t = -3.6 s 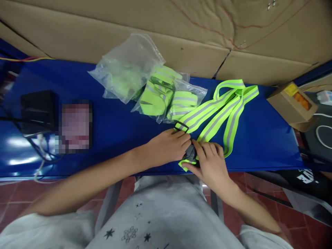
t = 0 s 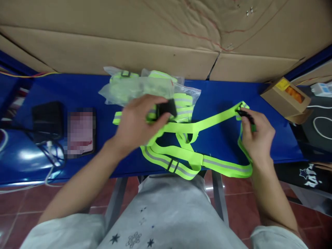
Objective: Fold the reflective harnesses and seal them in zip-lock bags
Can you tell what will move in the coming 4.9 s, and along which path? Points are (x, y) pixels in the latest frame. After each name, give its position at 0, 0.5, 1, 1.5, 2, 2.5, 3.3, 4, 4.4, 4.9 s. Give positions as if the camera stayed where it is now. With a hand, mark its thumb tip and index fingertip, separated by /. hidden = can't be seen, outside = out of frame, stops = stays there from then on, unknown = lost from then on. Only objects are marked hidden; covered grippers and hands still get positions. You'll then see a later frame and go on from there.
neon green reflective harness: (187, 145) (182, 145) (180, 148) (179, 144) (181, 141) (179, 138) (178, 135) (182, 134) stops
left hand: (169, 115)/(167, 102) (183, 123)/(181, 115) (184, 122)/(183, 110) (181, 119)/(181, 108) (187, 130)/(176, 91) (177, 112)/(183, 122) (184, 120)/(181, 127) (194, 141)/(200, 138) (194, 144)/(195, 144) (193, 145)/(194, 138)
right hand: (242, 120)/(241, 111) (202, 117)/(193, 99) (193, 122)/(179, 101) (184, 134)/(179, 115) (194, 109)/(190, 112) (182, 122)/(180, 118) (180, 133)/(184, 142) (188, 117)/(196, 128) (189, 114)/(189, 112) (197, 114)/(184, 109)

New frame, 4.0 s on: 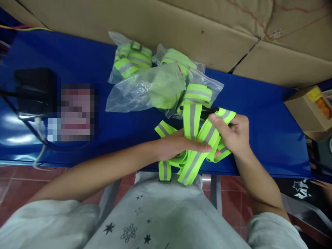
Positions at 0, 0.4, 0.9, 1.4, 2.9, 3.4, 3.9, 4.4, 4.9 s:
neon green reflective harness: (199, 137) (199, 137) (199, 136) (197, 140) (198, 143) (204, 137) (206, 140) (199, 142) (201, 138)
left hand: (218, 151)/(222, 146) (213, 152)/(212, 150) (211, 153)/(210, 141) (212, 149)/(213, 145) (215, 156)/(218, 155) (212, 156)/(209, 159) (209, 153)/(210, 150) (211, 150)/(212, 148) (212, 153)/(213, 150)
right hand: (211, 117)/(215, 131) (212, 114)/(211, 110) (228, 118)/(208, 107) (199, 137)/(196, 123) (199, 133)/(195, 115) (218, 122)/(214, 126) (212, 120)/(207, 116) (201, 139)/(194, 121) (196, 130)/(196, 116)

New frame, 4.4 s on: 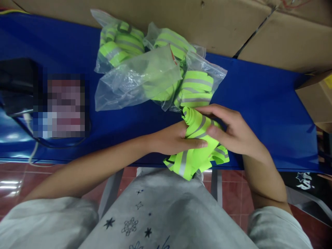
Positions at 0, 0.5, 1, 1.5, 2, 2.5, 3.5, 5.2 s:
neon green reflective harness: (198, 137) (200, 132) (206, 126) (215, 113) (203, 126) (200, 122) (215, 105) (231, 112)
left hand: (211, 145)/(212, 143) (212, 150)/(213, 145) (210, 152)/(211, 144) (210, 141)/(206, 135) (212, 141)/(207, 131) (210, 141)/(200, 135) (213, 133)/(195, 97) (212, 151)/(216, 113)
right hand: (200, 134)/(192, 114) (194, 124)/(195, 108) (208, 116)/(207, 112) (231, 98)/(217, 102) (206, 119)/(200, 103) (195, 130)/(192, 101) (231, 100)/(221, 96) (238, 129)/(248, 91)

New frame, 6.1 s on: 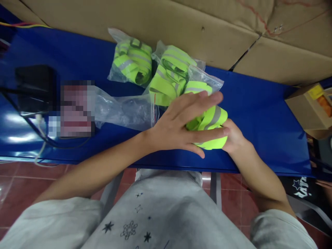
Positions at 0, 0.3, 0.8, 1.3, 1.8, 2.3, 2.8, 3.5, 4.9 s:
neon green reflective harness: (209, 124) (207, 124) (204, 125) (210, 129) (234, 108) (223, 107) (210, 110) (204, 116) (193, 132)
clear zip-lock bag: (124, 111) (124, 111) (124, 111) (124, 111) (124, 110) (167, 114) (162, 112) (161, 113) (164, 121)
right hand: (209, 114)/(198, 116) (211, 113)/(201, 115) (204, 139)/(202, 100) (205, 141)/(204, 116) (236, 112)/(241, 87) (221, 109)/(230, 88) (205, 116)/(217, 101) (202, 132)/(205, 101) (193, 142)/(190, 125)

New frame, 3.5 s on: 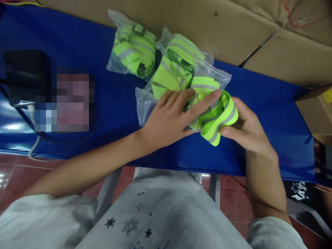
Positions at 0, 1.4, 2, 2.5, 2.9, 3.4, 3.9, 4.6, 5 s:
neon green reflective harness: (212, 116) (198, 133) (193, 125) (195, 127) (192, 124) (153, 119) (174, 147) (195, 141) (188, 141)
clear zip-lock bag: (165, 111) (167, 119) (166, 115) (167, 119) (166, 118) (169, 125) (180, 144) (198, 136) (191, 135)
left hand: (198, 124)/(216, 92) (193, 132)/(195, 116) (200, 131)/(194, 110) (196, 137)/(197, 113) (200, 135)/(195, 107) (199, 132)/(203, 121) unknown
right hand: (209, 133)/(214, 99) (198, 144)/(196, 125) (199, 132)/(196, 126) (196, 131)/(203, 122) (198, 144)/(193, 117) (196, 142)/(193, 144) (206, 147)/(201, 144) (214, 125)/(224, 129) (211, 127)/(213, 122)

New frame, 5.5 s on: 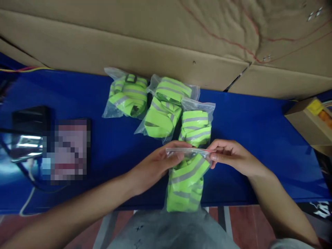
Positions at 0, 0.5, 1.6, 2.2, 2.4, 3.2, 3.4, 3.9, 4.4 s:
neon green reflective harness: (187, 182) (184, 185) (180, 186) (180, 191) (180, 189) (184, 193) (184, 193) (184, 196) (183, 178)
clear zip-lock bag: (187, 178) (184, 183) (180, 183) (180, 188) (180, 185) (184, 189) (184, 189) (184, 192) (183, 175)
left hand: (188, 154)/(191, 149) (185, 147)/(193, 152) (177, 150)/(189, 151) (180, 154)/(190, 154) (182, 155)/(190, 154) (186, 158)/(198, 164) (186, 160)/(199, 163) (186, 162)/(198, 162) (190, 148)/(189, 147)
right hand: (209, 158)/(206, 155) (205, 154)/(208, 156) (200, 157)/(205, 160) (199, 161)/(200, 161) (199, 161)/(200, 162) (200, 162)/(203, 165) (199, 165)/(201, 166) (196, 164)/(198, 165) (195, 150)/(196, 149)

